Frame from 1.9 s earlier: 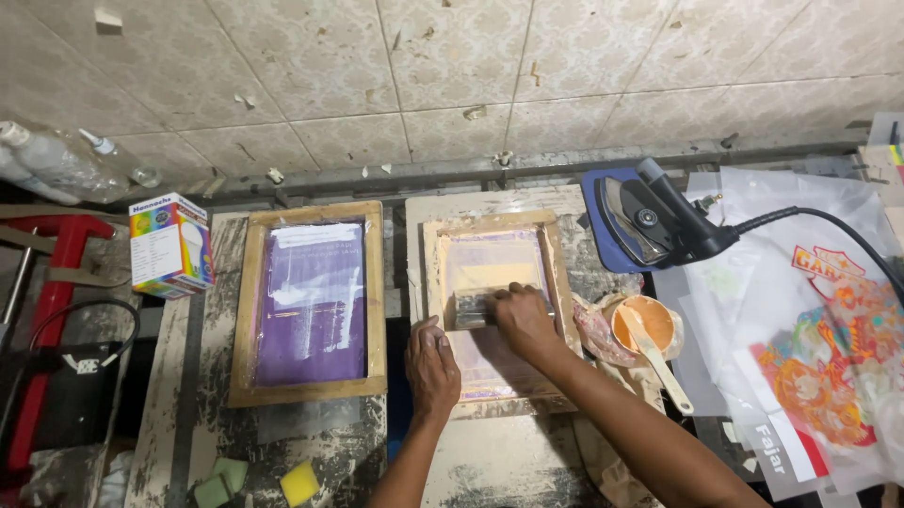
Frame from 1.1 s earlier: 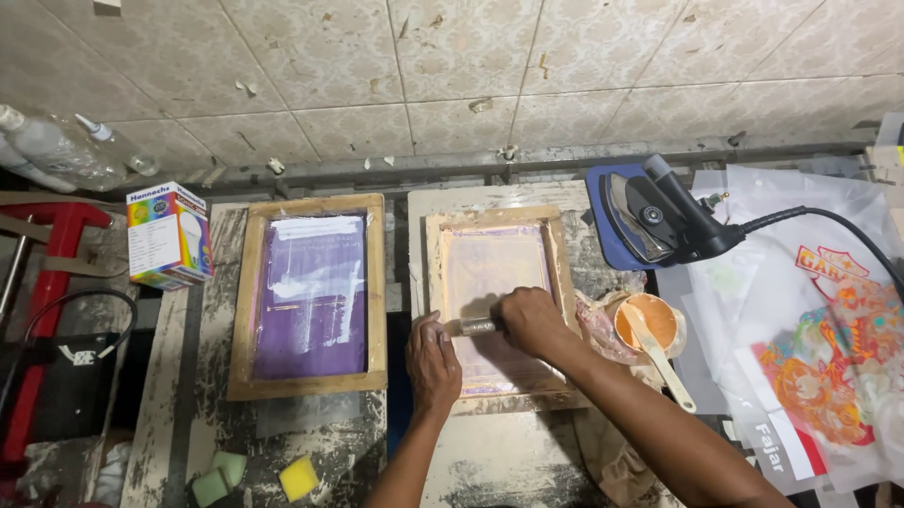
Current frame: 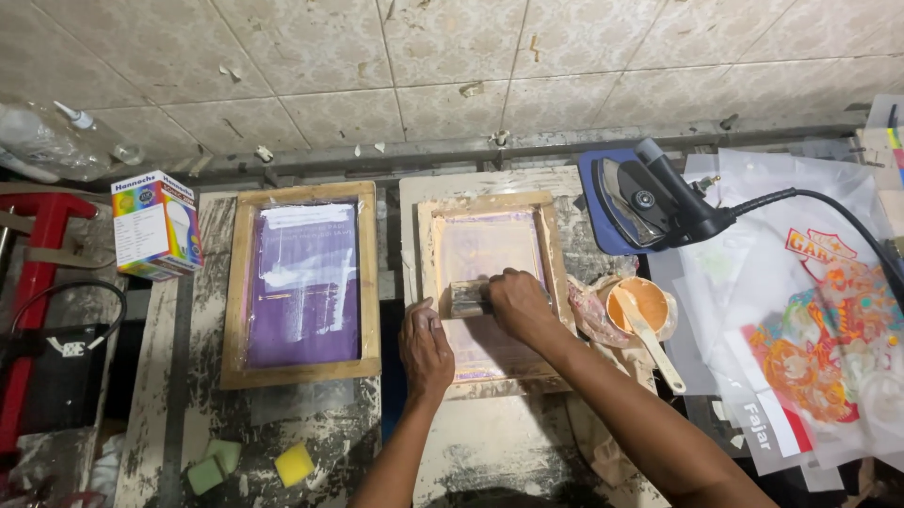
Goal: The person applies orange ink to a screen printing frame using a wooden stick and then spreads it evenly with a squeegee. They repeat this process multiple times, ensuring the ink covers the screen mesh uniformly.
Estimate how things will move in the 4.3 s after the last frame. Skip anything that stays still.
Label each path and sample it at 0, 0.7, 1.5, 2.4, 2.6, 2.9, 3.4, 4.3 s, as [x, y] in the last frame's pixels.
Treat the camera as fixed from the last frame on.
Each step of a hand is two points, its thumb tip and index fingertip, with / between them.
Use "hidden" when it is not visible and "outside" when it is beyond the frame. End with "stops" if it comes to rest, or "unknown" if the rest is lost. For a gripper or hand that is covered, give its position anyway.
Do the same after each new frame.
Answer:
dark squeegee with ink-stained blade: [489, 298] [537, 279] [600, 303] [532, 300] [508, 311] [503, 317] [494, 272] [490, 238]
left hand: [431, 315]/[438, 321] [440, 330]/[427, 317] [438, 345]/[407, 320] [440, 332]/[426, 318] stops
right hand: [502, 306]/[506, 308] [539, 295]/[541, 285] [592, 306]/[602, 292] [537, 313]/[531, 290] [508, 325]/[501, 306] [499, 329]/[495, 309] [498, 283]/[492, 264] [499, 244]/[479, 229]

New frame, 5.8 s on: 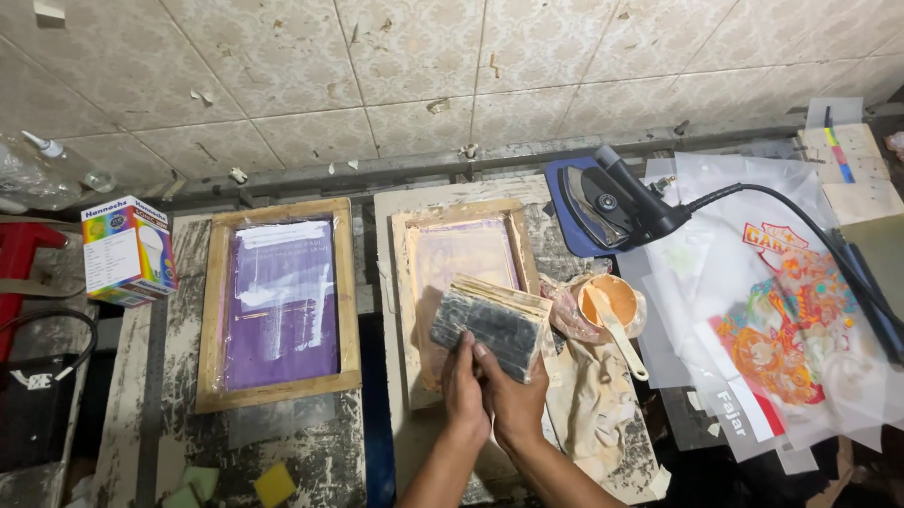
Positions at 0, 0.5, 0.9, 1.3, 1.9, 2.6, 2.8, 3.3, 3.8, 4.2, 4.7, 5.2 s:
dark squeegee with ink-stained blade: [490, 326] [454, 320] [461, 323] [453, 318] [450, 305] [463, 322] [464, 324] [468, 325] [469, 325] [468, 326] stops
flat wooden ink stick: [617, 332] [617, 332] [627, 318] [642, 307] [560, 380] [569, 271] [569, 271] [568, 272] [569, 272] [566, 280] [562, 299] [558, 321]
left hand: [466, 337]/[480, 333] [423, 310]/[404, 315] [435, 310]/[417, 318] [423, 300]/[403, 306] [420, 282]/[401, 283] [431, 303]/[437, 301] [428, 307]/[438, 310] [431, 306]/[443, 313] [440, 304]/[445, 309] [437, 306]/[441, 308] [430, 305]/[441, 306] [432, 301]/[435, 297]
right hand: [478, 347]/[489, 340] [617, 346]/[651, 321] [631, 340]/[638, 327] [674, 349]/[677, 367] [601, 392]/[583, 371] [611, 279]/[598, 286] [607, 275]/[595, 282] [604, 275]/[592, 281] [602, 276]/[594, 283] [605, 281]/[595, 288] [605, 302]/[596, 307] [598, 322]/[586, 325]

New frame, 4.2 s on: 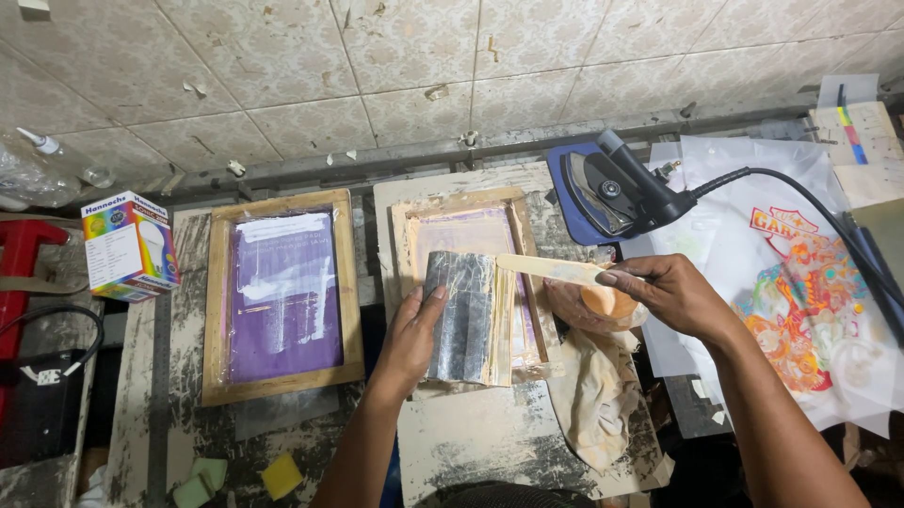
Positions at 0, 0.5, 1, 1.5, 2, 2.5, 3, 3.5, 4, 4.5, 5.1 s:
dark squeegee with ink-stained blade: [468, 319] [465, 318] [462, 316] [453, 304] [438, 286] [405, 286] [406, 296] [403, 295] [406, 295] [413, 300] [387, 300]
flat wooden ink stick: [565, 272] [562, 291] [557, 314] [551, 336] [545, 356] [511, 286] [485, 283] [473, 291] [503, 320] [548, 301] [463, 295]
left hand: [435, 300]/[440, 301] [428, 299]/[441, 299] [431, 294]/[435, 290] [423, 282]/[413, 282] [410, 263]/[391, 270] [373, 267]/[349, 275] [373, 279]/[350, 284] [371, 278]/[349, 284] [371, 279]/[351, 281] [405, 295]/[364, 274] [371, 293]/[357, 271]
right hand: [605, 272]/[595, 279] [606, 293]/[597, 298] [598, 314]/[586, 318] [594, 337]/[583, 337] [582, 353]/[574, 356] [524, 314]/[524, 292] [503, 330]/[496, 299] [499, 333]/[484, 322] [534, 352]/[518, 331] [582, 335]/[572, 333] [482, 316]/[487, 318]

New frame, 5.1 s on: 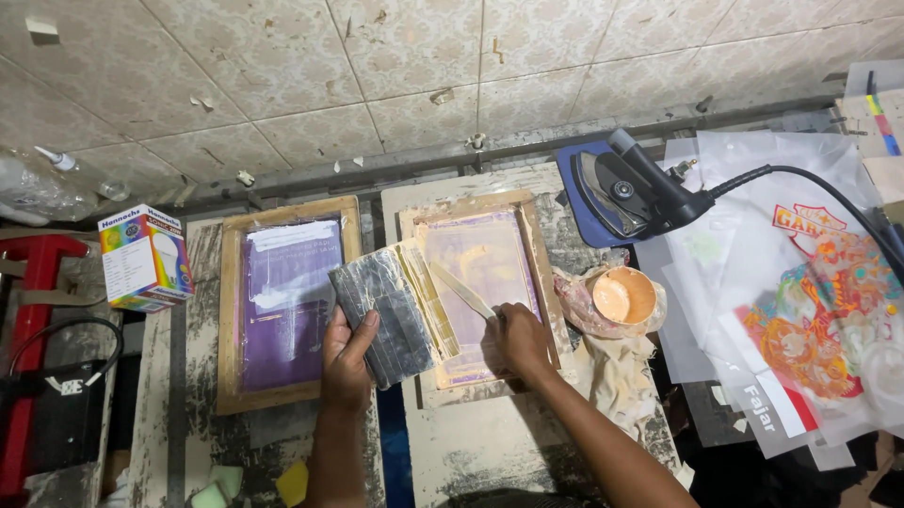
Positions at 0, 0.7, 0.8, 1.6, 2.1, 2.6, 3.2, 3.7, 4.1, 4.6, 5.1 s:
dark squeegee with ink-stained blade: [394, 312] [411, 305] [413, 321] [472, 339] [472, 342] [459, 335] [444, 326] [428, 318] [416, 320] stops
flat wooden ink stick: [473, 301] [533, 272] [549, 266] [569, 272] [568, 276] [567, 299] [566, 347] [579, 348] [525, 287] [511, 281] [506, 299]
left hand: [377, 306]/[364, 283] [419, 330]/[400, 305] [439, 334]/[419, 319] [412, 344]/[451, 352] [422, 349]/[449, 355] [417, 354]/[437, 347] [395, 340]/[425, 335] [374, 335]/[403, 332] [411, 346]/[391, 338] [409, 345]/[390, 341] [407, 339]/[388, 337]
right hand: [493, 322]/[497, 324] [546, 315]/[546, 315] [581, 309]/[577, 307] [613, 281]/[600, 280] [613, 285]/[602, 283] [612, 305]/[601, 313] [616, 349]/[609, 365] [625, 353]/[627, 369] [541, 337]/[541, 321] [517, 332]/[514, 322] [519, 356]/[520, 346]

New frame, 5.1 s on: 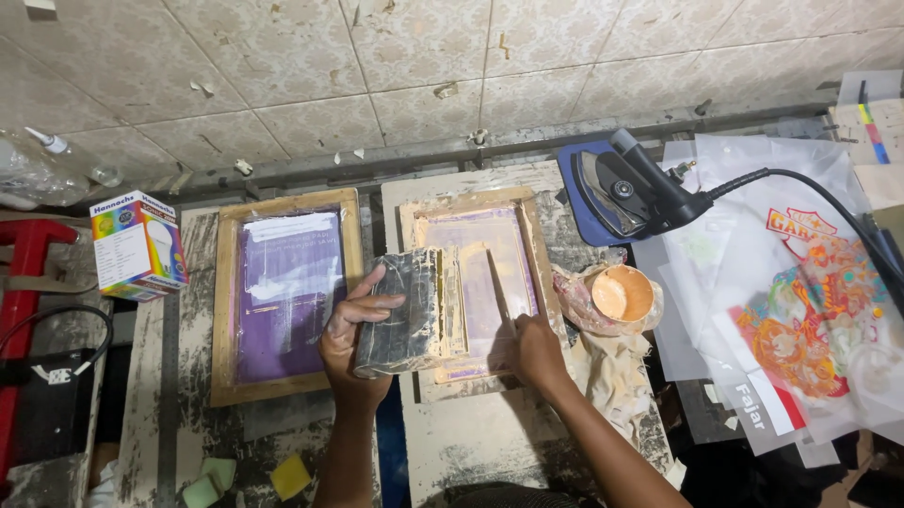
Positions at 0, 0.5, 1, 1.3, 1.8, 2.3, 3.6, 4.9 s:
dark squeegee with ink-stained blade: [411, 310] [424, 309] [424, 305] [422, 304] [421, 305] [418, 311] [401, 323] [388, 312]
flat wooden ink stick: [503, 294] [565, 292] [519, 345] [518, 342] [514, 336] [514, 309] [514, 298] [477, 281]
left hand: [408, 328]/[388, 327] [354, 318]/[394, 321] [407, 313]/[400, 314] [399, 310]/[399, 316] [403, 310]/[398, 317] [389, 315]/[392, 322] [376, 342]/[374, 339] [373, 327]/[360, 324]
right hand: [515, 350]/[516, 340] [590, 342]/[583, 356] [558, 387]/[541, 364] [555, 387]/[537, 366] [550, 384]/[537, 355] [546, 361]/[540, 338] [548, 346]/[550, 320] [511, 328]/[486, 291]

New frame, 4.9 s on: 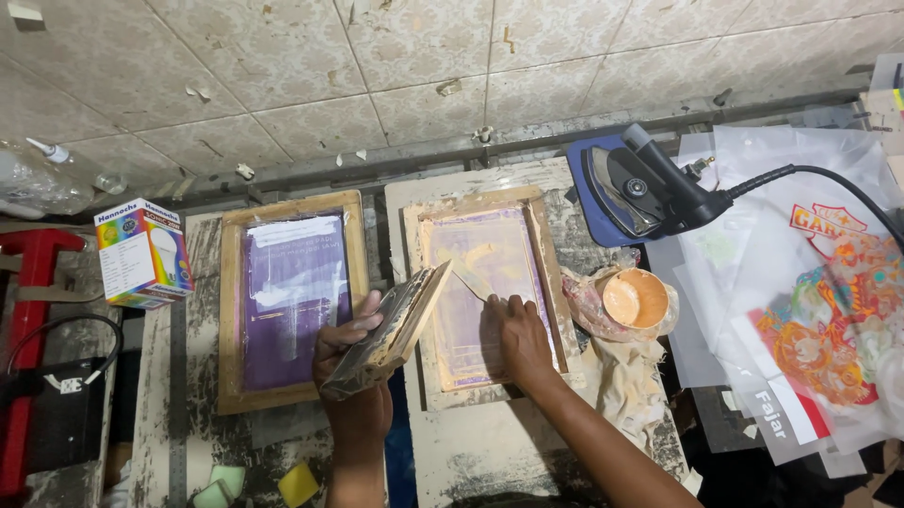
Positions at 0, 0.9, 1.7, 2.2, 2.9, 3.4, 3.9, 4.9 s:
dark squeegee with ink-stained blade: [390, 329] [394, 342] [460, 342] [485, 333] [463, 237] [459, 232] [465, 257] [478, 252]
flat wooden ink stick: [483, 291] [616, 372] [654, 343] [619, 321] [619, 321] hidden hidden hidden
left hand: [375, 345]/[362, 341] [373, 361]/[368, 357] [461, 365]/[425, 335] [492, 343]/[480, 333] [438, 335]/[433, 325] stops
right hand: [520, 334]/[494, 296] [656, 401]/[649, 373] [631, 371]/[654, 324] [528, 362]/[496, 326] [496, 228]/[487, 232] [462, 214]/[474, 234] [468, 255]/[455, 249] [480, 260]/[463, 256]

